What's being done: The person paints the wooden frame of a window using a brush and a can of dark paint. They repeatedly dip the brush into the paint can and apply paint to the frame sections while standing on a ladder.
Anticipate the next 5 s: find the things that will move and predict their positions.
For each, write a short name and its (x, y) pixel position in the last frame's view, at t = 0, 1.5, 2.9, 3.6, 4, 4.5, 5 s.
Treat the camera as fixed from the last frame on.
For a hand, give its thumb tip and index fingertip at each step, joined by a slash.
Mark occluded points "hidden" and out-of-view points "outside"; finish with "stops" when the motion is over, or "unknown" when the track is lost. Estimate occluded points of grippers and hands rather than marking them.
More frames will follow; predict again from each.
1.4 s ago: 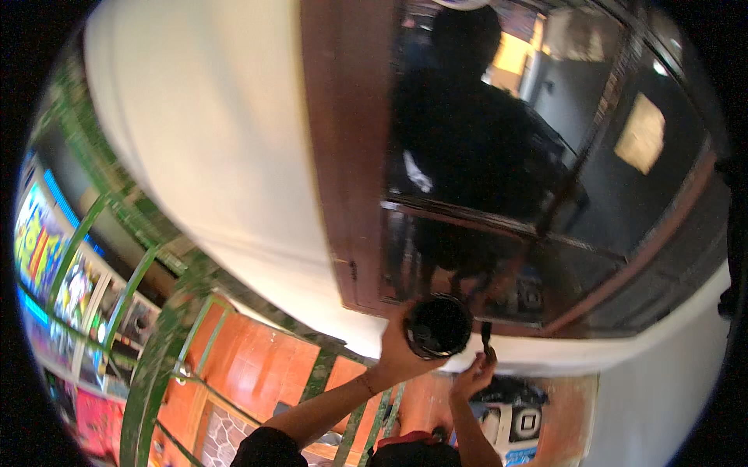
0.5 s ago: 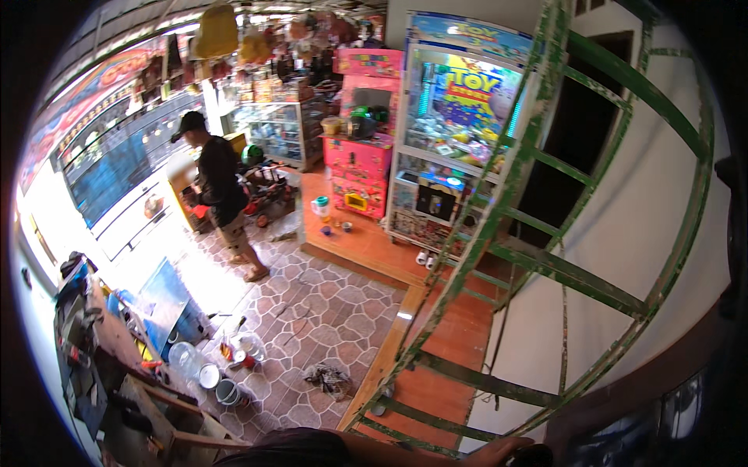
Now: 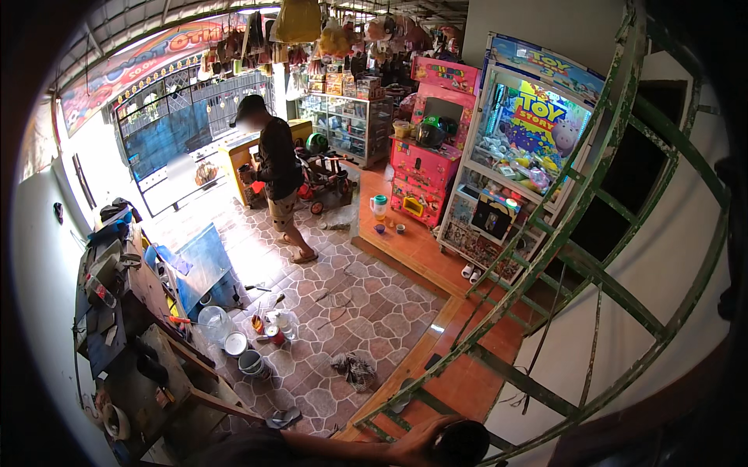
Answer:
can of dark paint: (460, 444) outside hidden hidden hidden hidden hidden
left hand: outside/(458, 419) outside unknown

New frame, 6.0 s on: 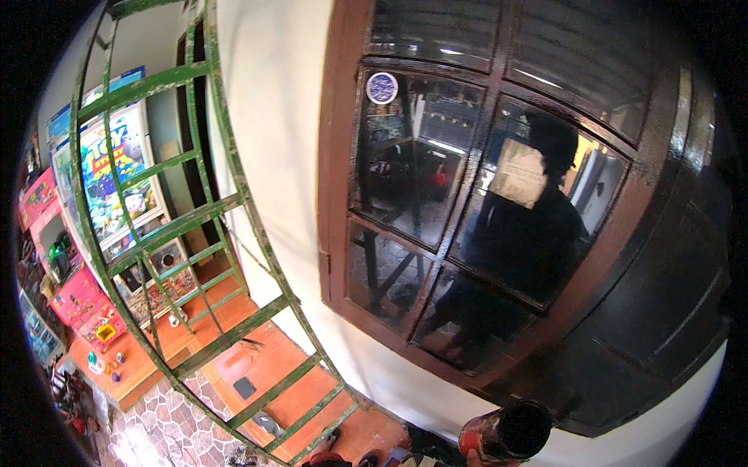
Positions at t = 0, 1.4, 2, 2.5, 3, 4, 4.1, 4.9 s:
can of dark paint: (512, 433) (432, 432) (354, 403) (333, 335) (326, 334) (325, 325) stops
small paintbrush: (565, 410) (496, 415) (422, 398) (422, 385) (440, 377) (404, 358) (407, 360) (431, 366)
left hand: (330, 464)/(326, 466) (354, 443)/(374, 382) (334, 431)/(365, 380) (330, 367)/(340, 320) (324, 360)/(333, 322) (327, 354)/(334, 315) stops
right hand: (459, 443)/(513, 434) (379, 451)/(450, 432) (332, 424)/(386, 409) (413, 399)/(423, 392) (431, 384)/(441, 381) (400, 367)/(409, 363) (401, 369)/(411, 365) (425, 370)/(434, 369)

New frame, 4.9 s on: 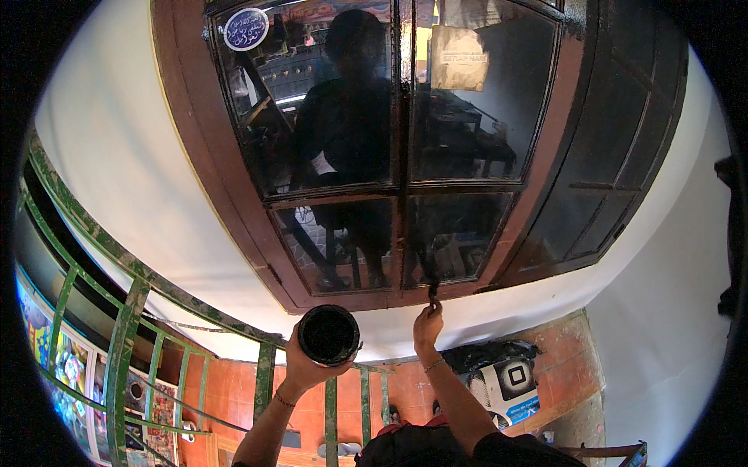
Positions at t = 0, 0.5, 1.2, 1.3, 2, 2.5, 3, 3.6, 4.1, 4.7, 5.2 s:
can of dark paint: (328, 335) (329, 336) (330, 335) (331, 335) (330, 334) (328, 334) (342, 335) (356, 346) (352, 343) (347, 337) (344, 332)
small paintbrush: (432, 297) (405, 301) (402, 302) (403, 303) (457, 293) (413, 301) (422, 302) (368, 340) (355, 334) (366, 318) (370, 322)
right hand: (431, 304)/(436, 297) (408, 311)/(413, 303) (404, 314)/(407, 305) (405, 315)/(409, 306) (451, 302)/(457, 296) (410, 312)/(412, 305) (437, 312)/(435, 311) (365, 345)/(371, 336) (343, 340)/(349, 331) (387, 296)/(390, 296) (397, 297)/(398, 301)

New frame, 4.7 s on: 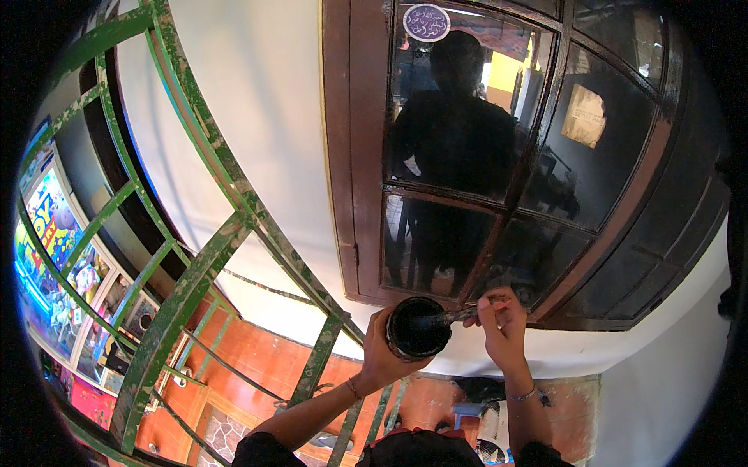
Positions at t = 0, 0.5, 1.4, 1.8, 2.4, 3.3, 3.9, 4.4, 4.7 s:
can of dark paint: (418, 333) (417, 327) (410, 322) (409, 320) (410, 319) stops
small paintbrush: (453, 316) (453, 321) (516, 291) (515, 270) (505, 268) (483, 287) (485, 291) (496, 279) (504, 278)
right hand: (480, 301)/(480, 302) (486, 304)/(484, 308) (533, 307)/(528, 301) (511, 280)/(519, 266) (498, 289)/(506, 274) (480, 309)/(484, 294) (485, 305)/(488, 293) (498, 290)/(501, 277) (504, 293)/(507, 281)

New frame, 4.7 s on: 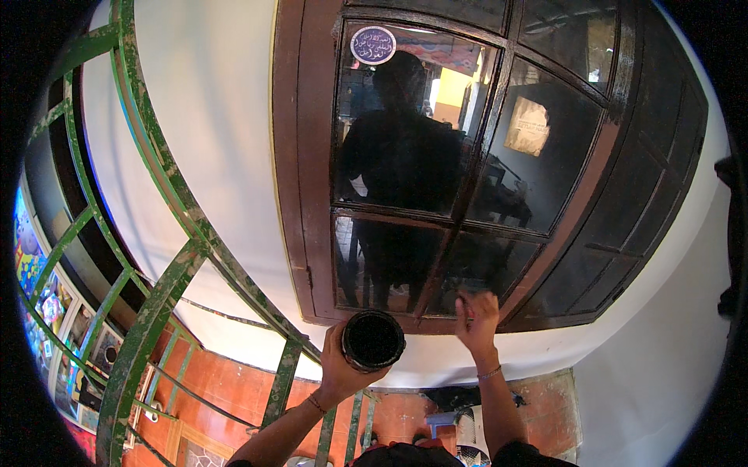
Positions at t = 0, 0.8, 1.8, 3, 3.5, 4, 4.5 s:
small paintbrush: (457, 288) (454, 294) (454, 283) (458, 291) (443, 306) (441, 303) (452, 292)
right hand: (459, 303)/(461, 291) (455, 307)/(455, 299) (456, 292)/(457, 282) (454, 305)/(456, 300) (446, 314)/(446, 305) (444, 315)/(444, 307) (450, 308)/(453, 301)

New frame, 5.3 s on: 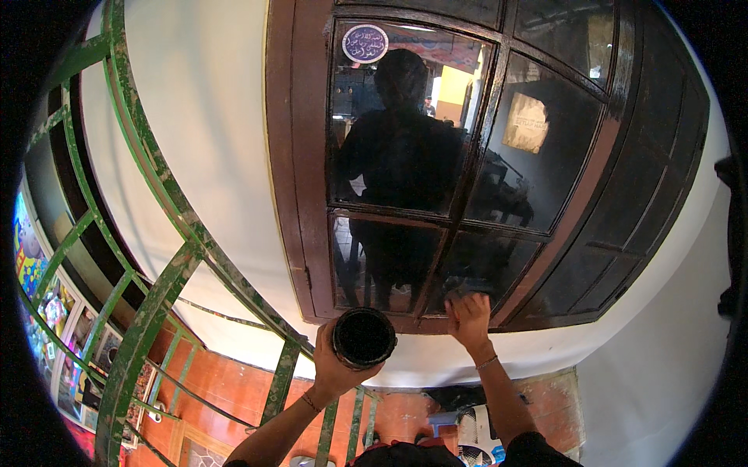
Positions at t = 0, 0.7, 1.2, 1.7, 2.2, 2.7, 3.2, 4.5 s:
small paintbrush: (446, 292) (440, 304) (444, 301) (442, 310) (442, 301) (438, 309) (466, 264) (371, 335)
right hand: (447, 305)/(451, 299) (442, 313)/(445, 309) (443, 317)/(448, 308) (440, 325)/(442, 316) (443, 316)/(445, 308) (439, 323)/(440, 313) (461, 286)/(465, 273) (368, 345)/(363, 335)

